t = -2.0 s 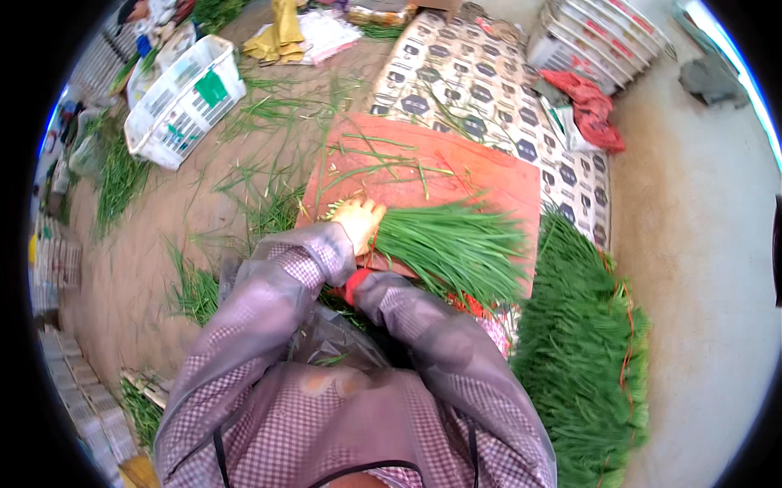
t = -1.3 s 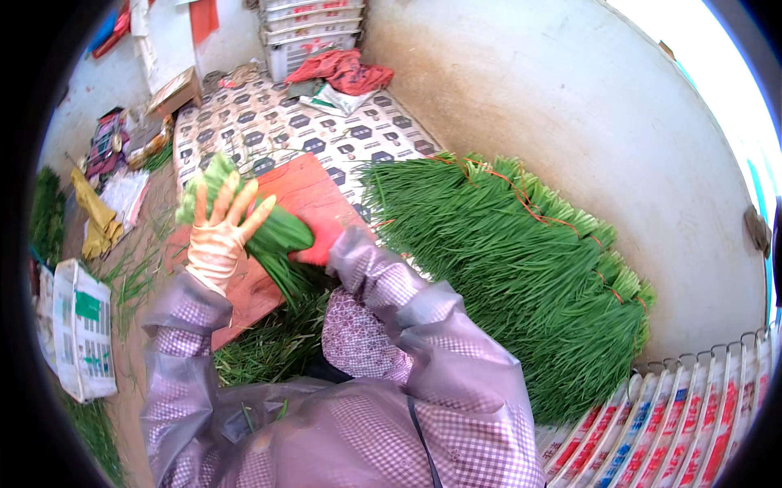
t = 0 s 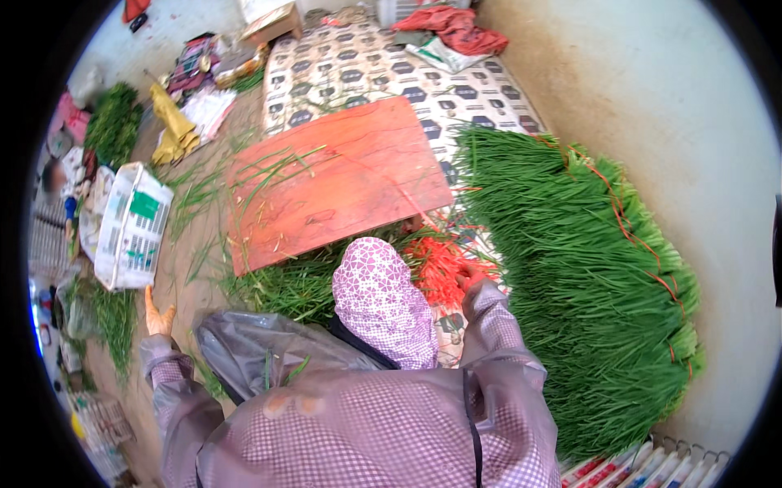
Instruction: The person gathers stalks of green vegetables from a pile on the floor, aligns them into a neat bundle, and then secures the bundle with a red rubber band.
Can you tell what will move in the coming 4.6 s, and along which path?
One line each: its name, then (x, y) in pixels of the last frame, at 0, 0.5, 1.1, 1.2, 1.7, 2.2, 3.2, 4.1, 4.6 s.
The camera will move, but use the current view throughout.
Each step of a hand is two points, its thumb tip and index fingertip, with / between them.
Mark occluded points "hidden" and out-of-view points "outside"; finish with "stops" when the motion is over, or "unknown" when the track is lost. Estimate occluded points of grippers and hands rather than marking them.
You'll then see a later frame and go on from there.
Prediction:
loose bunch of green chives: (210, 378) (210, 378) (210, 378) (210, 378) (210, 378) (226, 376) (220, 353) (244, 334) (233, 343)
red tying string: (381, 178) (387, 178) (366, 158) (350, 170) (349, 180) hidden hidden hidden hidden
left hand: (168, 307)/(147, 284) (191, 361)/(168, 345) (234, 399)/(212, 390) (240, 398)/(218, 389) (280, 408)/(269, 405) (289, 397)/(288, 403) (247, 354)/(261, 356) (249, 362)/(249, 374) (244, 378)/(246, 378)
right hand: (458, 277)/(462, 268) (415, 170)/(415, 166) (378, 142)/(379, 140) (362, 161)/(362, 158) (322, 174)/(322, 167) (252, 358)/(247, 359) (261, 360)/(262, 332) (267, 332)/(264, 307) (242, 335)/(232, 321)

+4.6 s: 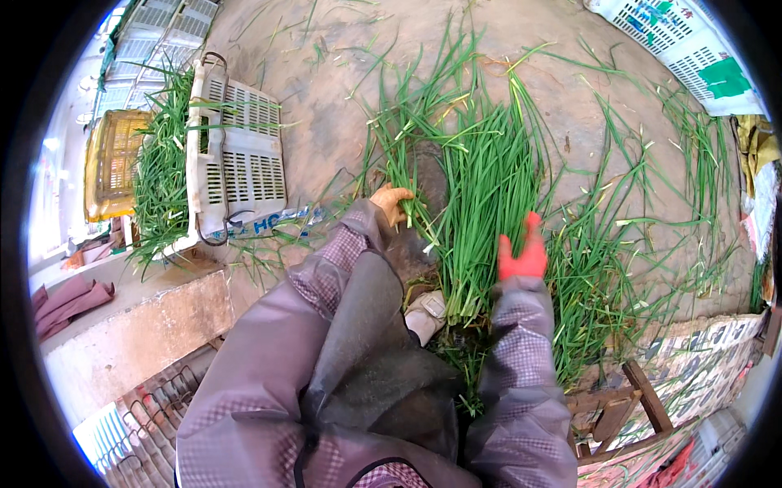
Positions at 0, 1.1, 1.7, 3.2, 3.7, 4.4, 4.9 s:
loose bunch of green chives: (483, 207) (490, 203) (490, 203) (486, 202) (481, 215) (468, 212) (437, 205)
left hand: (412, 193)/(412, 186) (419, 136)/(410, 124) (419, 126)/(414, 128) (455, 120)/(451, 122) (418, 268)/(421, 263) (456, 215)/(439, 207) (440, 235)/(453, 212)
right hand: (494, 241)/(525, 219) (427, 265)/(418, 233) (413, 298)/(407, 276) (426, 286)/(437, 265) (438, 279)/(456, 257) (479, 220)/(514, 213) (430, 251)/(442, 220)

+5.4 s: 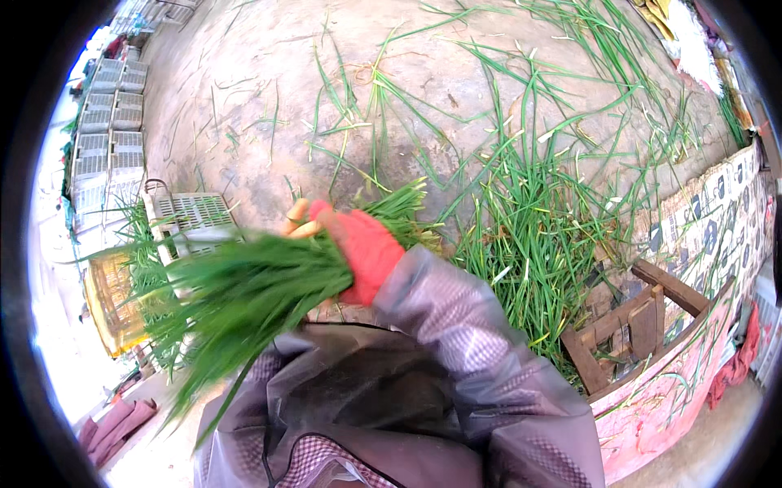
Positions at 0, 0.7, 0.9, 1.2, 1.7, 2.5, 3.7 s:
loose bunch of green chives: (299, 268) (348, 242) (355, 233) (379, 248) outside (280, 430) (291, 410)
left hand: (319, 276)/(310, 241) (359, 274)/(348, 239) (384, 260)/(374, 216) (419, 312)/(446, 235) unknown
right hand: (325, 285)/(316, 215) (349, 248)/(344, 219) (362, 234)/(354, 208) (392, 281)/(362, 227) outside (480, 381)/(481, 361) (427, 465)/(429, 456)

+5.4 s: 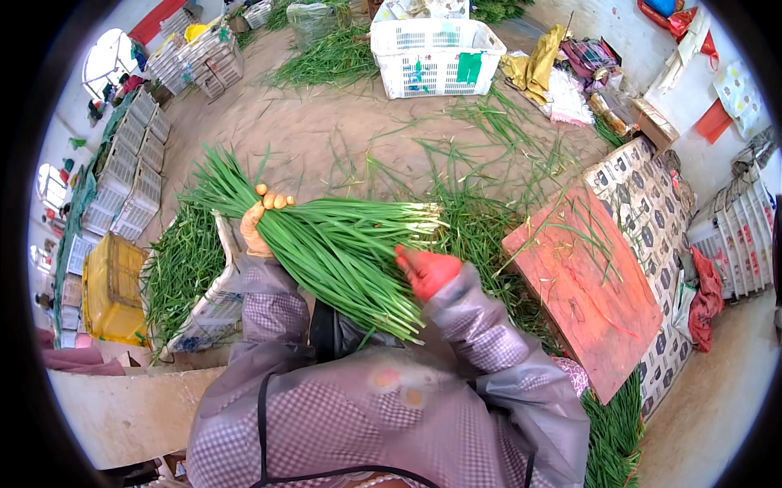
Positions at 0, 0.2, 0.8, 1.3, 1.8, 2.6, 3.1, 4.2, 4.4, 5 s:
loose bunch of green chives: (332, 244) (331, 246) (331, 256) (325, 262) (329, 251) (338, 235) stops
left hand: (258, 211)/(263, 188) (252, 217)/(256, 194) (250, 229)/(249, 210) (245, 238)/(243, 217) (257, 209)/(262, 190) (265, 201)/(268, 194) (275, 196)/(277, 191) (270, 201)/(276, 200) (270, 208)/(276, 206) (270, 213)/(277, 211)
right hand: (409, 268)/(409, 250) (476, 316)/(479, 301) (466, 293)/(466, 303) (463, 287)/(454, 288) (481, 308)/(487, 301) (437, 277)/(426, 267) (501, 297)/(503, 292) (457, 265)/(453, 264) (463, 273)/(457, 276) (415, 297)/(417, 273)

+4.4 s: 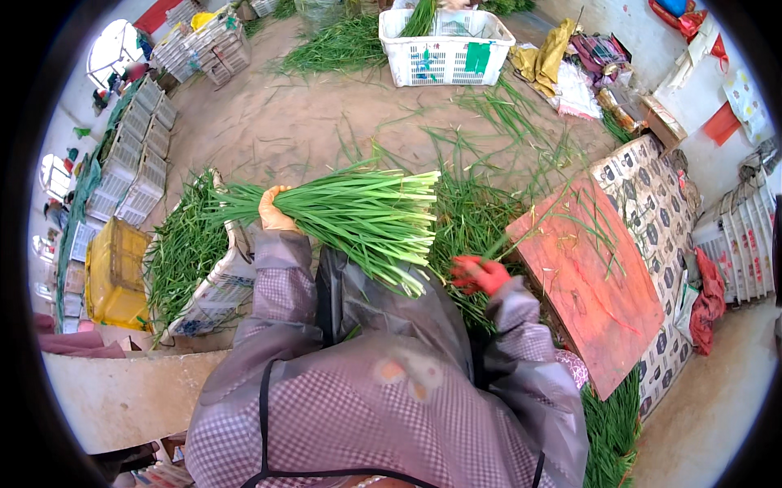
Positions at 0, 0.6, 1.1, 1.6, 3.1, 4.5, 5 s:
loose bunch of green chives: (342, 216) (340, 214) (344, 214) (344, 212) (348, 214) (335, 222) (324, 231)
left hand: (272, 190)/(279, 189) (273, 195)/(280, 193) (274, 194)/(281, 192) (274, 196)/(280, 193) (279, 196)/(289, 192) (255, 191)/(261, 175) (241, 204)/(243, 185)
right hand: (464, 259)/(458, 262) (415, 281)/(417, 257) (492, 273)/(488, 281) (480, 290)/(490, 286) (427, 259)/(428, 250) (459, 288)/(456, 283) (447, 269)/(443, 272)

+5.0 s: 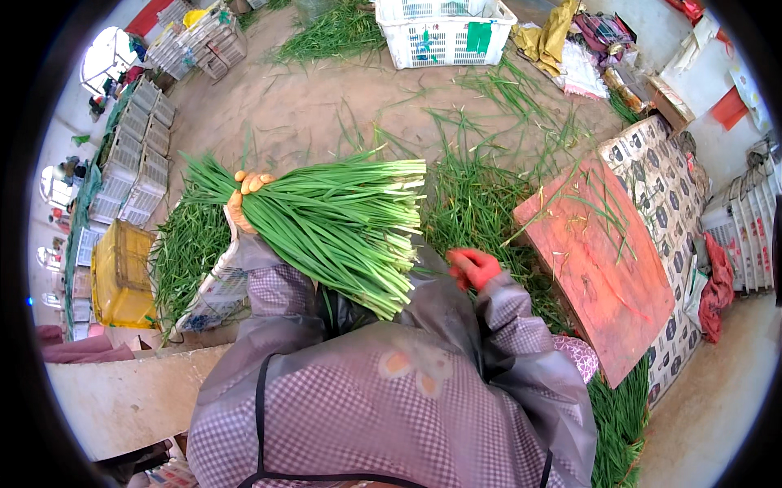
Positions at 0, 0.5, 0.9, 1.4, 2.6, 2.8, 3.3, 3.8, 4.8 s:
loose bunch of green chives: (324, 220) (320, 224) (323, 224) (324, 226) (331, 226) (330, 223) (333, 226) (332, 228) (329, 235)
left hand: (238, 196)/(239, 178) (238, 200)/(240, 181) (242, 195)/(243, 179) (245, 195)/(247, 179) (251, 195)/(253, 174) (251, 192)/(254, 172) (254, 193)/(254, 174) (248, 200)/(247, 184) (238, 215)/(238, 194)
right hand: (453, 254)/(450, 257) (483, 272)/(496, 264) (425, 227)/(428, 232) (445, 238)/(443, 241) (405, 265)/(395, 232) (393, 277)/(381, 263) (428, 223)/(426, 210) (414, 223)/(412, 208) (442, 229)/(442, 218)

